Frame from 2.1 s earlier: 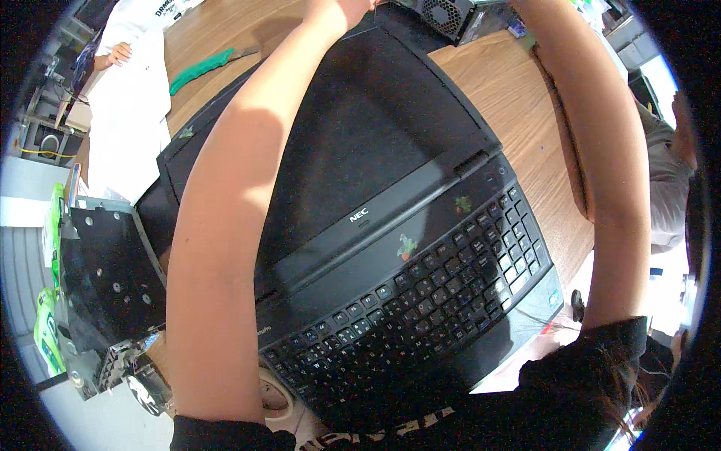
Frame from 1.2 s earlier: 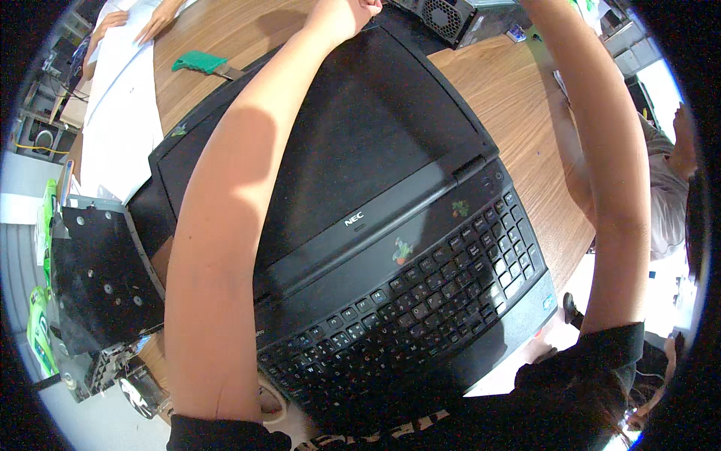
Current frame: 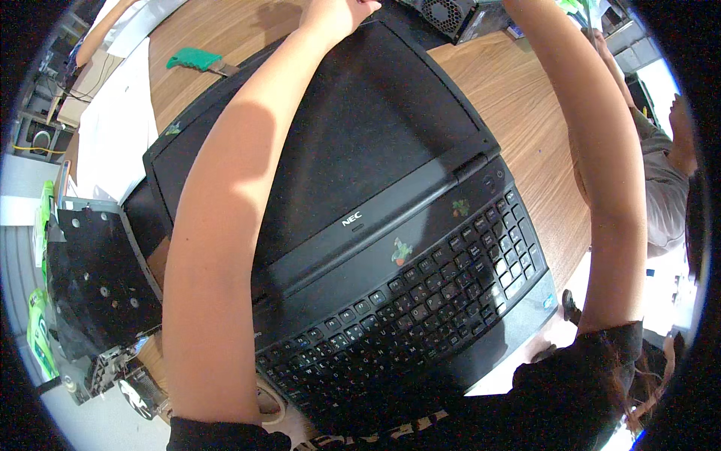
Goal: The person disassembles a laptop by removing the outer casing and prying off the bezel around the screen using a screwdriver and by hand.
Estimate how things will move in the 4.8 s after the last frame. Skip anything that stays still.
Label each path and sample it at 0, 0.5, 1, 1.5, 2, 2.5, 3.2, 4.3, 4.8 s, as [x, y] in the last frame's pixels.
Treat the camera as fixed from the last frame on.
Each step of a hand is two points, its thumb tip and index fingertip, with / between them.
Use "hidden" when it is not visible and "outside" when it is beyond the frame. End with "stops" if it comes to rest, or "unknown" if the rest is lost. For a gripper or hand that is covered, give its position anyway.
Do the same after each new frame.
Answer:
black NEC laptop: [372, 245] [372, 245] [372, 245] [372, 245] [372, 245] [372, 245] [372, 245] [372, 245] [355, 226]
orange and yellow screwdriver: hidden hidden hidden hidden [582, 44] [575, 97] [546, 206] [542, 171] [440, 52]
left hand: [375, 7]/[362, 3] [354, 13]/[361, 7] [363, 12]/[358, 9] [374, 16]/[360, 14] outside [243, 405]/[236, 402] [267, 388]/[266, 385] [222, 313]/[189, 268] [191, 250]/[172, 221]
right hand: outside outside outside outside [595, 39]/[587, 19] [595, 82]/[582, 65] [549, 171]/[524, 157] [525, 174]/[517, 171] [418, 70]/[426, 65]

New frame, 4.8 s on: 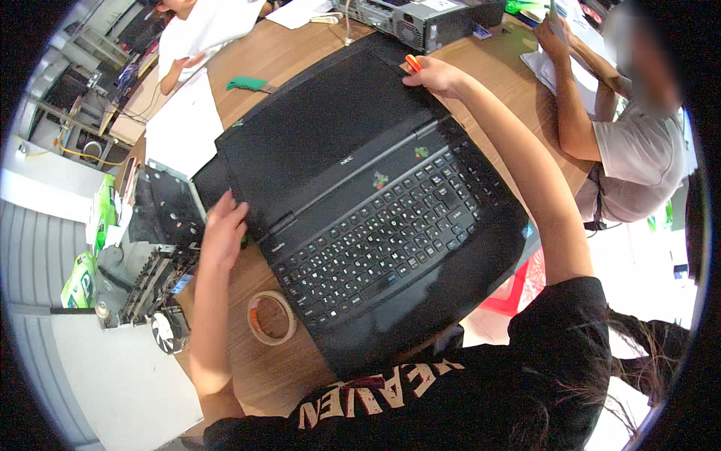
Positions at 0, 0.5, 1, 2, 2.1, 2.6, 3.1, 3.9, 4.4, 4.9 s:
black NEC laptop: [366, 197] [365, 189] [367, 190] [354, 189] [346, 191] [326, 251] [325, 293] [341, 292] stops
orange and yellow screwdriver: [415, 64] [420, 68] [413, 48] [284, 17] [289, 12] [431, 80] [443, 220] [442, 297] [451, 302] [449, 305]
left hand: [242, 203]/[229, 191] [251, 203]/[228, 186] [241, 152]/[240, 143] [225, 144]/[196, 134] [222, 149]/[188, 139] [194, 232]/[160, 196] [229, 294]/[199, 261] [243, 354]/[233, 314] [246, 368]/[243, 324] [237, 374]/[251, 323]
right hand: [401, 80]/[408, 76] [405, 79]/[406, 66] [392, 70]/[403, 51] [314, 65]/[278, 12] [317, 60]/[279, 1] [383, 112]/[398, 54] [366, 193]/[388, 194] [382, 249]/[404, 276] [392, 255]/[416, 285] [384, 260]/[413, 286]

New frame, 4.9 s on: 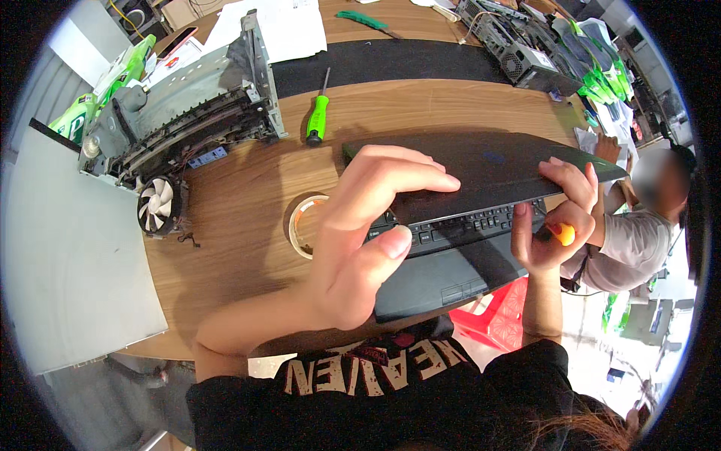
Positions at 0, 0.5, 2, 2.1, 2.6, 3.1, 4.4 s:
black NEC laptop: [473, 209] [472, 213] [463, 276] [459, 269] [458, 219] [462, 224] [474, 221]
orange and yellow screwdriver: [562, 233] [547, 227] [445, 175] [443, 177] [447, 362] [393, 365] [368, 347]
left hand: [409, 236]/[443, 184] [393, 246]/[439, 185] [390, 207]/[406, 160] [391, 221]/[397, 171] [395, 327]/[379, 266] [383, 337]/[392, 293] [382, 335]/[370, 293]
right hand: [512, 195]/[550, 210] [495, 199]/[531, 211] [434, 207]/[386, 146] [449, 216]/[404, 164] [428, 343]/[438, 330] [400, 348]/[410, 336] [394, 337]/[398, 316]

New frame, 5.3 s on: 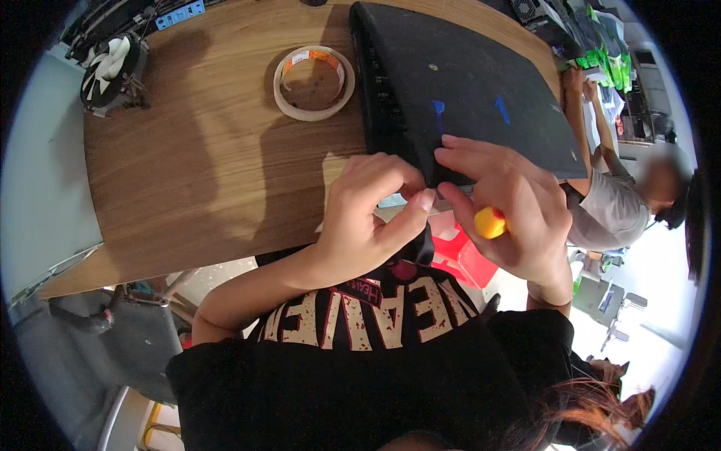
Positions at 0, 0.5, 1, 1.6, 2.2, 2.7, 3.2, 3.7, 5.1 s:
black NEC laptop: [467, 101] [463, 96] [459, 95] [462, 93] [492, 99] [599, 67] [617, 34] [556, 18] [496, 25]
orange and yellow screwdriver: [491, 222] [463, 269] [435, 265] [456, 270] [564, 185] [624, 60] [651, 94] [563, 88] outside
left hand: [429, 199]/[415, 198] [432, 200]/[401, 179] [421, 213]/[379, 167] [417, 209]/[410, 161] [441, 191]/[462, 142] outside unknown
right hand: [443, 193]/[484, 202] [443, 209]/[472, 221] [434, 205]/[466, 222] [432, 216]/[478, 222] [529, 164]/[563, 164] [571, 37]/[613, 39] [623, 48]/[634, 55] [556, 78]/[543, 80] outside

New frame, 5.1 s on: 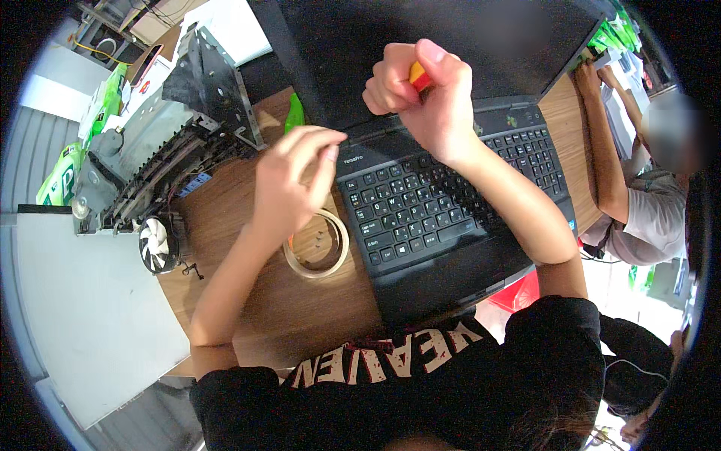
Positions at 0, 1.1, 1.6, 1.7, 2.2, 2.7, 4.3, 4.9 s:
black NEC laptop: [434, 169] [571, 172] [576, 236] [576, 236] [528, 186] [546, 168] [464, 140] [475, 133]
orange and yellow screwdriver: [419, 77] [610, 216] [594, 301] [592, 300] [582, 244] [583, 77] [577, 63] [563, 70]
left hand: [329, 149]/[334, 132] outside unknown
right hand: [407, 40]/[406, 99] [602, 205]/[591, 204] [599, 299]/[581, 293] [596, 298]/[577, 291] [586, 251]/[584, 232] [584, 86]/[578, 67] [580, 72]/[568, 60] [565, 64]/[549, 60]

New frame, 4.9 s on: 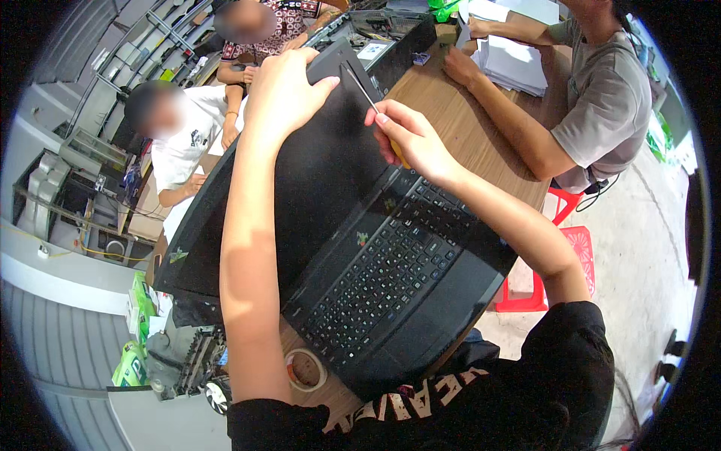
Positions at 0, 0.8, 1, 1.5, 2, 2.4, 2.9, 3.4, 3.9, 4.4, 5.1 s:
orange and yellow screwdriver: [381, 118] [373, 89] [365, 100] [381, 158] [346, 158] [317, 161] [351, 161] [321, 151] [375, 81] [365, 85] [345, 87]
left hand: [334, 79]/[319, 63] [329, 80]/[310, 62] [329, 80]/[310, 59] [330, 79]/[310, 59] [335, 72]/[318, 52] [335, 71]/[320, 51] [338, 72]/[320, 54] [338, 71]/[319, 51] [337, 69]/[322, 39] [329, 71]/[310, 50] [326, 74]/[338, 29]
right hand: [376, 114]/[366, 123] [381, 105]/[377, 96] [366, 110]/[362, 117] [361, 107]/[356, 121] [342, 98]/[335, 110] [335, 84]/[321, 97] [346, 94]/[333, 103] [336, 74]/[323, 92] [379, 90]/[382, 89] [364, 89]/[366, 96] [343, 96]/[337, 110]

